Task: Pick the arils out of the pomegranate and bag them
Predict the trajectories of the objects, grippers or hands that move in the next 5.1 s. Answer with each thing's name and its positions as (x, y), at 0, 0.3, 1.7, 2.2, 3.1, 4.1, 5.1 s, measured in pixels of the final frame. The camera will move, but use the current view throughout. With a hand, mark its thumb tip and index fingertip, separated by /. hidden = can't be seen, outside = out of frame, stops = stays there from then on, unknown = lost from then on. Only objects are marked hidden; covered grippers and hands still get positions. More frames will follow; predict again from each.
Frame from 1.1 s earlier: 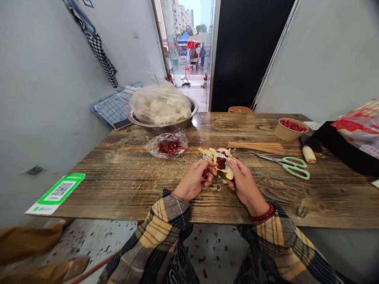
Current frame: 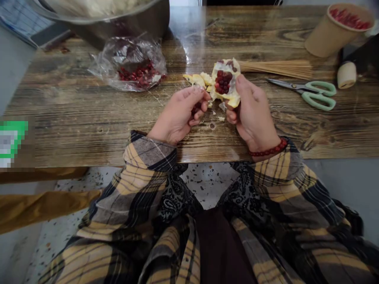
opened pomegranate piece: (226, 82) (223, 82) (214, 89) (210, 91) (209, 94) stops
left hand: (205, 89)/(208, 97) (208, 89)/(208, 98) (204, 92)/(206, 92) (210, 93)/(204, 96) (206, 88)/(201, 98) (210, 89)/(201, 102) (209, 89)/(205, 97)
right hand: (238, 75)/(227, 89) (235, 73)/(228, 89) (224, 80)/(218, 78) (218, 87)/(217, 80) (216, 86)/(212, 85) stops

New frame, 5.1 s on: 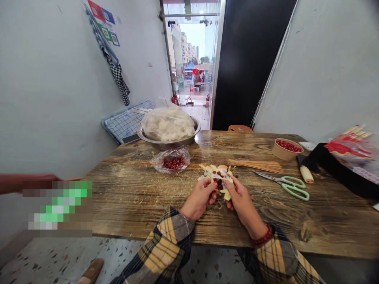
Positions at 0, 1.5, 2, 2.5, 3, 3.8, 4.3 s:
left hand: (222, 182)/(219, 184) (174, 145)/(182, 150) (212, 176)/(212, 173) (211, 181)/(214, 179) (212, 183)/(213, 183) (210, 184)/(210, 186) (206, 179)/(206, 183)
right hand: (224, 180)/(222, 175) (233, 177)/(228, 183) (225, 179)/(219, 179) (222, 183)/(220, 176) (222, 187)/(222, 176) (220, 187)/(220, 177) (225, 182)/(221, 178)

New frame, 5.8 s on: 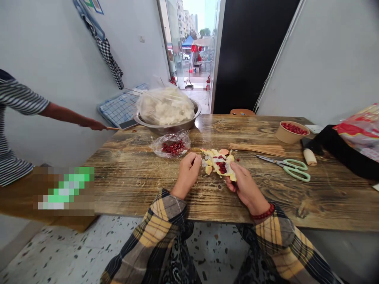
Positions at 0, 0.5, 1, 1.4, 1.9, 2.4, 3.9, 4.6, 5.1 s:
opened pomegranate piece: (222, 166) (221, 165) (221, 166) (224, 164) (220, 164) (220, 165) (214, 169) (217, 174) (217, 174)
left hand: (199, 158)/(200, 164) (219, 164)/(216, 170) (213, 166)/(215, 172) (210, 164)/(213, 159) (219, 164)/(218, 163) (220, 168)/(218, 163) (206, 161)/(206, 156) (206, 161)/(206, 157) (211, 158)/(213, 162)
right hand: (229, 163)/(225, 171) (228, 163)/(222, 163) (227, 163)/(223, 170) (230, 161)/(225, 168) (227, 163)/(220, 160) (226, 163)/(221, 163) (218, 169)/(216, 161) (239, 159)/(235, 157) (216, 159)/(215, 159)

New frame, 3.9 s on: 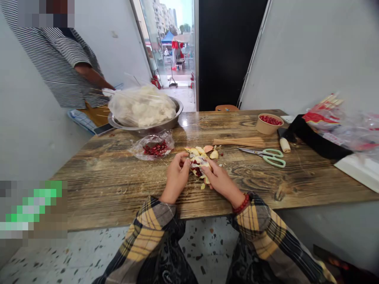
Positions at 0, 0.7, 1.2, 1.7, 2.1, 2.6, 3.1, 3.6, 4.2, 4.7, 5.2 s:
thin bamboo skewer: hidden hidden hidden hidden hidden hidden (231, 141) (261, 131) (230, 183) (210, 186) (206, 195)
left hand: (189, 161)/(189, 156) (189, 161)/(189, 157) (191, 158)/(195, 161) (180, 156)/(180, 159) (182, 156)/(182, 160) (181, 156)/(181, 160) (180, 156)/(181, 159) (183, 160)/(184, 157) (181, 159)/(181, 157) (181, 159)/(181, 157) (195, 162)/(195, 161)
right hand: (202, 167)/(200, 160) (222, 155)/(219, 153) (198, 158)/(197, 158) (223, 142)/(223, 142) (228, 144)/(229, 145) (230, 144)/(233, 144) (234, 142)/(233, 143) (264, 125)/(263, 125) (214, 177)/(209, 175) (205, 186)/(202, 190) (198, 180)/(198, 182)

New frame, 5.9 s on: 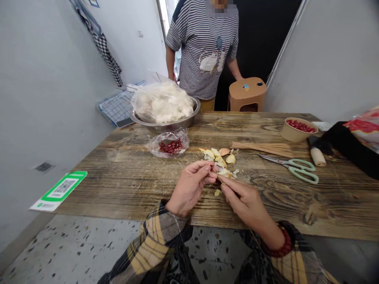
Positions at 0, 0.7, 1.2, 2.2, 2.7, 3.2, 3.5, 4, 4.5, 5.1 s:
thin bamboo skewer: (236, 196) (236, 194) (235, 194) (234, 193) (235, 192) (235, 192) (243, 210) (242, 210) (242, 214) (276, 197)
left hand: (213, 167)/(214, 164) (213, 168)/(213, 166) (214, 168)/(213, 167) (214, 170)/(214, 165) (217, 170)/(216, 170) (218, 172)/(217, 173) (218, 170)/(220, 167) (220, 171)/(220, 172) (217, 168)/(214, 171) (198, 162)/(197, 161)
right hand: (224, 188)/(215, 175) (225, 188)/(215, 175) (225, 188)/(215, 177) (224, 187)/(215, 177) (224, 187)/(214, 177) (224, 186)/(213, 179) (226, 181)/(217, 179) (224, 182)/(216, 180) (221, 185)/(213, 182) (252, 159)/(245, 150)

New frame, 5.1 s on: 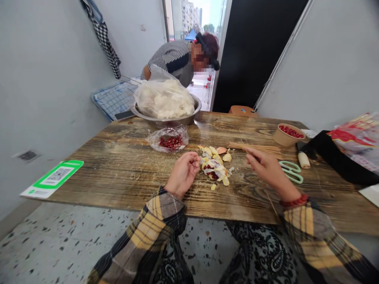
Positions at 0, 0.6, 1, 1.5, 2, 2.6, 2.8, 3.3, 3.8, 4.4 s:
opened pomegranate piece: (213, 170) (214, 170) (215, 170) (215, 165) stops
thin bamboo skewer: (266, 192) (278, 174) stops
left hand: (198, 157)/(197, 155) (202, 156)/(200, 159) (207, 158)/(204, 162) (217, 164)/(215, 161) (215, 164)/(215, 163) (209, 165)/(207, 160) (212, 160)/(210, 162) (218, 162)/(210, 164) (218, 162)/(209, 164) (210, 158)/(210, 163)
right hand: (248, 157)/(241, 149) (218, 174)/(217, 156) (219, 171)/(215, 161) (223, 165)/(219, 155) (226, 163)/(219, 156) (223, 163)/(221, 157) (224, 162)/(222, 155) (221, 165)/(218, 155) (220, 166)/(217, 156) (224, 162)/(220, 155)

